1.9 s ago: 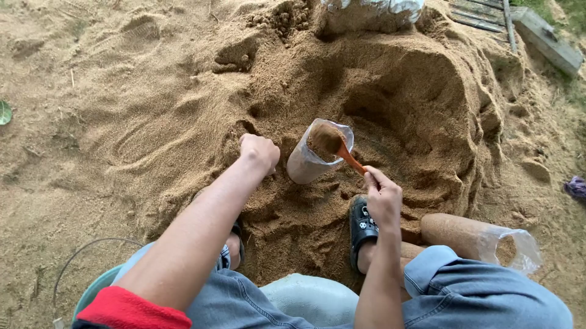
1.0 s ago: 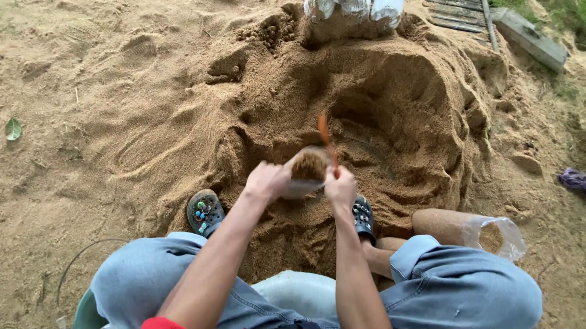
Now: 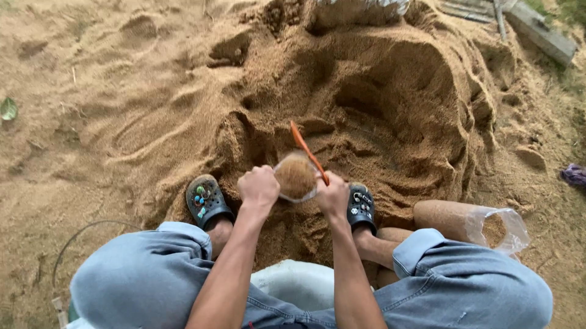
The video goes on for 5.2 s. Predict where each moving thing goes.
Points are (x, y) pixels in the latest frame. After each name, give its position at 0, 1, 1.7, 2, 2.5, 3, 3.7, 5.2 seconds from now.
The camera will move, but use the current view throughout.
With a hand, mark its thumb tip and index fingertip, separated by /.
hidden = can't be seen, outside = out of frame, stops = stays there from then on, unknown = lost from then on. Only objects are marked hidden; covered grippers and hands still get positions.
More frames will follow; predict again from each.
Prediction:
orange plastic scoop: (306, 148) (362, 149) (296, 159) (302, 139) (282, 133) (323, 154) (303, 137) (304, 143)
clear plastic bag of sawdust: (296, 177) (281, 159) (253, 155) (256, 151) (260, 148) (264, 152) (266, 145) (269, 147)
left hand: (269, 178)/(269, 185) (253, 150)/(259, 155) (223, 152)/(229, 159) (226, 148)/(232, 154) (231, 145)/(232, 153) (233, 151)/(248, 143) (242, 162)/(251, 128) (244, 163)/(262, 130)
right hand: (322, 174)/(316, 186) (361, 167)/(361, 160) (304, 170)/(300, 171) (316, 147)/(313, 157) (307, 141)/(303, 141) (330, 171)/(327, 168) (314, 147)/(310, 151) (313, 151)/(310, 154)

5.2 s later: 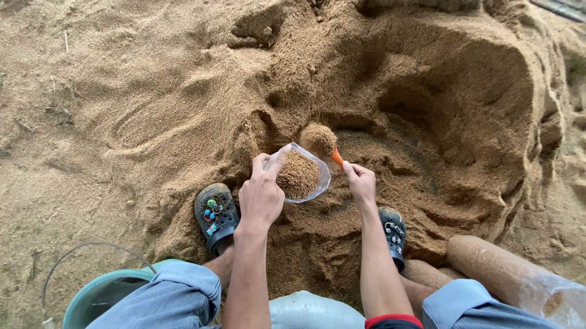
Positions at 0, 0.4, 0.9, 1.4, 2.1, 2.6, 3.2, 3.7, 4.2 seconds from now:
orange plastic scoop: (333, 153) (338, 146) (352, 138) (325, 149) (337, 132) (323, 153) (364, 169) (360, 188) outside
clear plastic bag of sawdust: (299, 174) (300, 170) (297, 171) (298, 173) (300, 172) (302, 178) (333, 205) (326, 219) (469, 240)
left hand: (265, 186)/(290, 147) (267, 180)/(289, 145) (261, 181)/(274, 153) (264, 181)/(279, 154) (269, 177)/(278, 154) (271, 174)/(277, 184) (302, 195)/(304, 203) (300, 208)/(296, 209) (418, 196)/(395, 211)
right hand: (344, 164)/(338, 167) (355, 159)/(349, 164) (355, 162)/(346, 161) (338, 166)/(333, 166) (356, 157)/(349, 153) (329, 174)/(330, 177) (360, 202)/(359, 210) (363, 218)/(358, 219) (551, 262)/(530, 282)

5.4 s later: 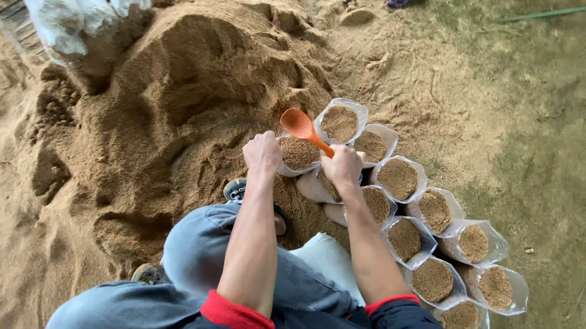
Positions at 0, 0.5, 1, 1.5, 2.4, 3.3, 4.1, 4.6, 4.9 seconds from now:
orange plastic scoop: (309, 133) (310, 131) (310, 129) (308, 130) (316, 130) (312, 130) (319, 132) stops
left hand: (271, 143)/(274, 150) (279, 141)/(278, 149) (282, 161)/(276, 161) (278, 154)/(277, 154) (298, 153)/(278, 156) (286, 154)/(276, 157) (282, 153)/(278, 152) (281, 149)/(279, 149) (289, 148)/(279, 148)
right hand: (320, 153)/(321, 157) (322, 154)/(324, 160) (315, 145)/(325, 148) (324, 149)/(323, 159) (319, 148)/(328, 152) (321, 151)/(324, 159) (327, 156)/(328, 161) (331, 150)/(333, 154) (323, 152)/(330, 153)

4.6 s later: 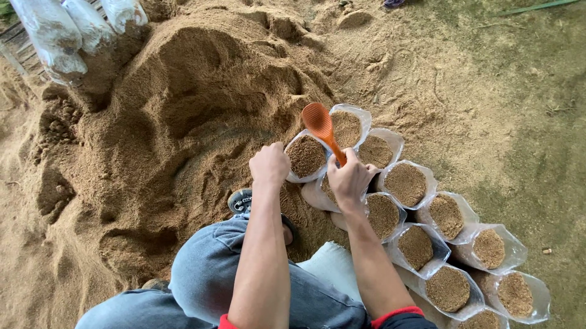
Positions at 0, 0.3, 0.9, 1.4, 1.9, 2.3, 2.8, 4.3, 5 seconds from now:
orange plastic scoop: (325, 133) (322, 136) (310, 140) (152, 210) outside outside outside outside outside
left hand: (283, 157)/(282, 157) (291, 156)/(282, 156) (294, 155)/(292, 155) (153, 269)/(138, 257) outside outside outside outside outside
right hand: (335, 156)/(337, 160) (327, 159)/(334, 159) (317, 161)/(329, 159) (189, 228)/(193, 211) outside outside outside outside outside

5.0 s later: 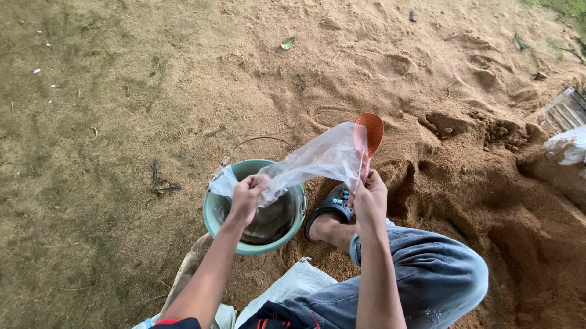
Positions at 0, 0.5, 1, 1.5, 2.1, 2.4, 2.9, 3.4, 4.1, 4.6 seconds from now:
orange plastic scoop: (367, 148) (364, 148) (354, 149) (390, 155) outside outside outside outside outside outside
empty clear plastic bag: (319, 162) (315, 171) (300, 159) (338, 165) outside outside outside outside outside outside
left hand: (270, 183)/(267, 178) (270, 215)/(279, 198) (246, 168)/(252, 174) (261, 179)/(262, 199) (411, 165)/(409, 130) (550, 223)/(546, 193) (512, 197)/(541, 214) (534, 221)/(558, 236) (522, 236)/(526, 237) (530, 224)/(554, 225)
right hand: (357, 176)/(353, 174) (358, 178)/(352, 174) (350, 177)/(347, 179) (377, 174)/(376, 179) outside/(579, 209) (573, 225)/(577, 223) (584, 242)/(579, 241) (581, 262)/(581, 257) outside outside

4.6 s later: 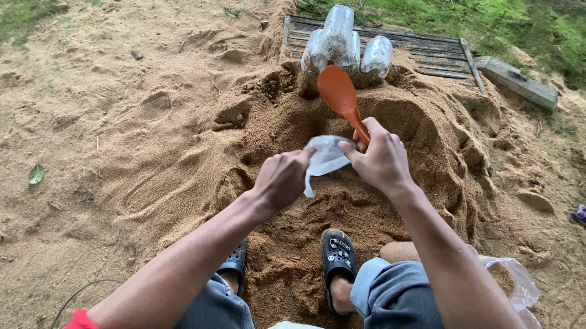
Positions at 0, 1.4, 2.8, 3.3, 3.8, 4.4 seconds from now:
orange plastic scoop: (349, 108) (346, 136) (337, 175) (325, 161) (330, 159) (358, 151)
empty clear plastic bag: (325, 157) (324, 167) (244, 161) (271, 156) (290, 156) (292, 158)
left hand: (301, 165)/(314, 149) (283, 169)/(309, 149) (274, 170)/(278, 155) (274, 166)/(281, 144) (302, 159)/(302, 136) (282, 167)/(278, 147)
right hand: (345, 145)/(354, 142) (360, 154)/(369, 146) (339, 186)/(338, 185) (335, 168)/(333, 169) (340, 162)/(343, 161) (363, 170)/(360, 162)

